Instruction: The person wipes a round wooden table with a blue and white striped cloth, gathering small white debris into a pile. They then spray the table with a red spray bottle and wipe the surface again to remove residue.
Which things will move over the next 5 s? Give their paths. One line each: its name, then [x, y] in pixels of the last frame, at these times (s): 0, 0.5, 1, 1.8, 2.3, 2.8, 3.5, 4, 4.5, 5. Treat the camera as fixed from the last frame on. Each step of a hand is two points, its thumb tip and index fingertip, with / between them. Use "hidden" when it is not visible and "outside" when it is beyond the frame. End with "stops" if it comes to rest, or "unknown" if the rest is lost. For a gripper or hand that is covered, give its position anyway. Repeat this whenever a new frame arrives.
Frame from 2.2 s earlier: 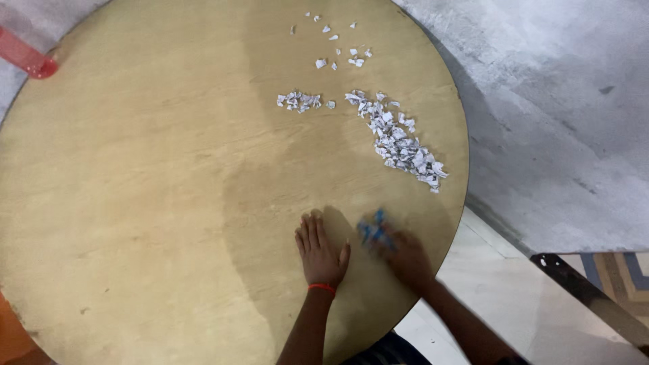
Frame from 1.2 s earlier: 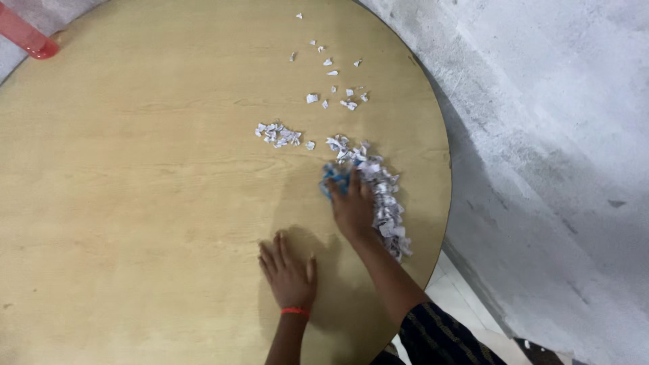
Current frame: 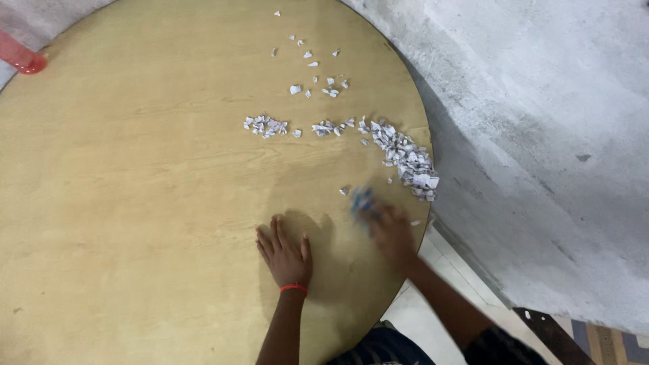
blue and white striped cloth: [364, 206] [404, 191] [320, 184] [334, 184] [375, 123] [423, 151] [436, 171] [412, 174] [214, 209] [233, 118]
pile of white paper scraps: [408, 158] [408, 157] [411, 162] [411, 162] [401, 130] [303, 131] [303, 131] [303, 131] [303, 131] [275, 134]
left hand: [304, 235]/[276, 218] [306, 237]/[278, 220] [305, 234]/[277, 218] [338, 210]/[309, 193] [338, 205]/[311, 188] [337, 206]/[309, 190] [334, 207]/[308, 192] [330, 210]/[303, 194] [214, 222]/[185, 222] [219, 212]/[189, 209]
right hand: [374, 229]/[363, 214] [410, 207]/[401, 191] [327, 201]/[316, 189] [342, 204]/[333, 189] [373, 138]/[371, 121] [420, 163]/[421, 145] [432, 187]/[434, 165] [417, 187]/[409, 170] [222, 232]/[212, 216] [235, 133]/[228, 117]

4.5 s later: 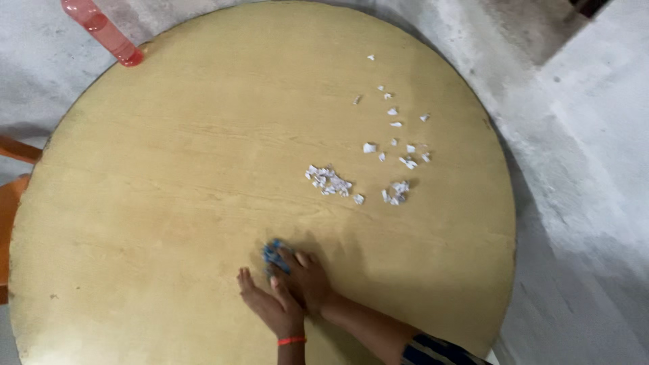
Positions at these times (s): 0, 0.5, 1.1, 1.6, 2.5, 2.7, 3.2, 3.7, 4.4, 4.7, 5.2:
blue and white striped cloth: [276, 257] [311, 159] [527, 242] [384, 241] [297, 64] [333, 42] [434, 90] [511, 197] [421, 220] [505, 258] [337, 204]
pile of white paper scraps: [373, 180] [351, 184] [411, 148] stops
left hand: [275, 279]/[247, 270] [282, 264]/[252, 255] [291, 255]/[263, 246] [351, 249]/[323, 227] [334, 194]/[299, 174] [335, 191]/[302, 170] [331, 185]/[302, 166] [394, 226]/[370, 197] [366, 237]/[339, 214] [368, 236]/[343, 214] [350, 250]/[321, 227]
right hand: [280, 284]/[273, 264] [310, 175]/[306, 157] [517, 251]/[529, 238] [395, 265]/[387, 244] [291, 81]/[291, 63] [322, 54]/[331, 40] [418, 97]/[435, 89] [493, 200]/[522, 194] [412, 238]/[420, 216] [490, 267]/[508, 249] [332, 227]/[326, 211]

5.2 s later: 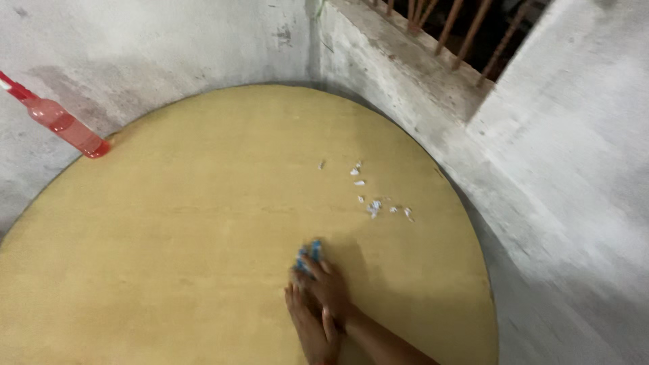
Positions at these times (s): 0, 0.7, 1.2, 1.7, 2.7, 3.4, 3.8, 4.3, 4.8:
blue and white striped cloth: [308, 259] [301, 151] [417, 222] [509, 310] outside outside outside outside outside
pile of white paper scraps: [375, 206] [375, 206] [438, 244] outside outside outside outside outside hidden
left hand: [326, 305]/[294, 287] [316, 295]/[282, 280] [322, 296]/[291, 278] outside/[336, 351] outside outside outside outside outside
right hand: [307, 283]/[298, 267] [284, 168]/[300, 145] [395, 227]/[417, 209] [509, 313]/[513, 304] outside outside outside outside outside

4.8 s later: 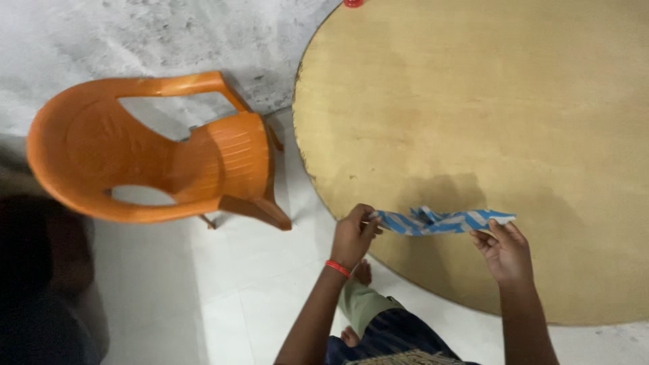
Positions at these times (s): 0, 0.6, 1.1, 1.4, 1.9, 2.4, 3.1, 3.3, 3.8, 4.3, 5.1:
blue and white striped cloth: [438, 221] [416, 179] [392, 166] [372, 139] [363, 115] [365, 102] [364, 71] stops
red spray bottle: [353, 3] [353, 3] [353, 3] [353, 3] [353, 3] [353, 3] outside outside [378, 25] [387, 75] [406, 99]
left hand: [378, 219]/[375, 214] [365, 177]/[360, 175] [354, 145]/[352, 142] [338, 129]/[342, 121] [331, 113]/[338, 98] [337, 47]/[334, 22] [361, 57]/[368, 40] [364, 75]/[372, 53] [352, 94]/[377, 105] [366, 121]/[370, 132] [384, 140]/[387, 150]
right hand: [495, 222]/[489, 219] [462, 208]/[467, 201] [377, 202]/[385, 180] [345, 169]/[359, 155] [339, 143]/[351, 132] [345, 118]/[356, 111] [372, 35]/[419, 30] [400, 44]/[437, 49] [412, 65]/[428, 69] [432, 123]/[436, 126] [456, 152]/[457, 152]

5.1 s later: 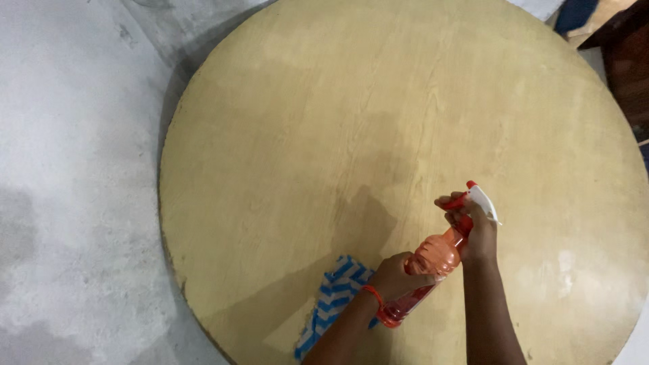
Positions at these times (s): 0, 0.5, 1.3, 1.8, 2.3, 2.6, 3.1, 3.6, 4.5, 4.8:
red spray bottle: [431, 262] [399, 250] [334, 267] [330, 299] [376, 323] [429, 342] [519, 345] [546, 332] [559, 177] [550, 152]
left hand: [436, 281]/[420, 269] [415, 264]/[401, 258] [360, 265]/[362, 263] [355, 286]/[356, 280] [388, 305]/[386, 299] [431, 321]/[425, 322] [504, 332]/[485, 332] [526, 326]/[506, 322] [531, 220]/[502, 189] [528, 196]/[499, 165]
right hand: [469, 201]/[460, 197] [427, 180]/[419, 181] [339, 183]/[334, 185] [316, 212]/[313, 218] [358, 225]/[353, 224] [413, 242]/[406, 241] [504, 251]/[494, 249] [533, 245]/[525, 228] [554, 114]/[547, 113] [551, 92]/[546, 92]

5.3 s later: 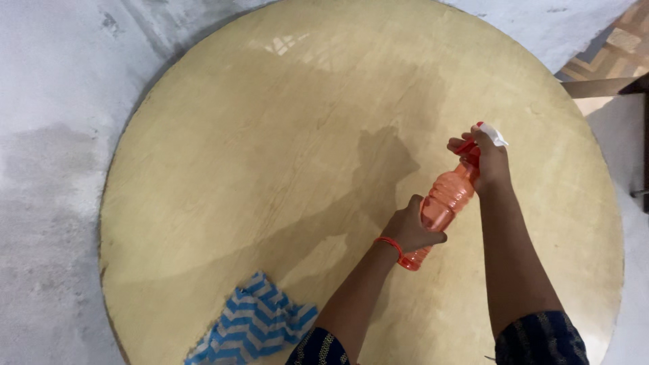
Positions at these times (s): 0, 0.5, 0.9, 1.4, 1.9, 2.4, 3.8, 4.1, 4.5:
red spray bottle: [447, 199] [421, 206] [412, 212] [414, 237] [486, 323] outside outside outside outside
left hand: [443, 240]/[423, 204] [425, 246]/[403, 212] [415, 254]/[394, 220] [416, 279]/[396, 244] outside/[457, 320] outside/[476, 356] outside outside outside
right hand: [477, 131]/[475, 128] [438, 134]/[433, 133] [427, 143]/[425, 136] [431, 166]/[428, 165] [536, 268]/[535, 260] [572, 331]/[559, 326] [443, 327]/[439, 320] [422, 313]/[423, 312] [454, 315]/[453, 307]

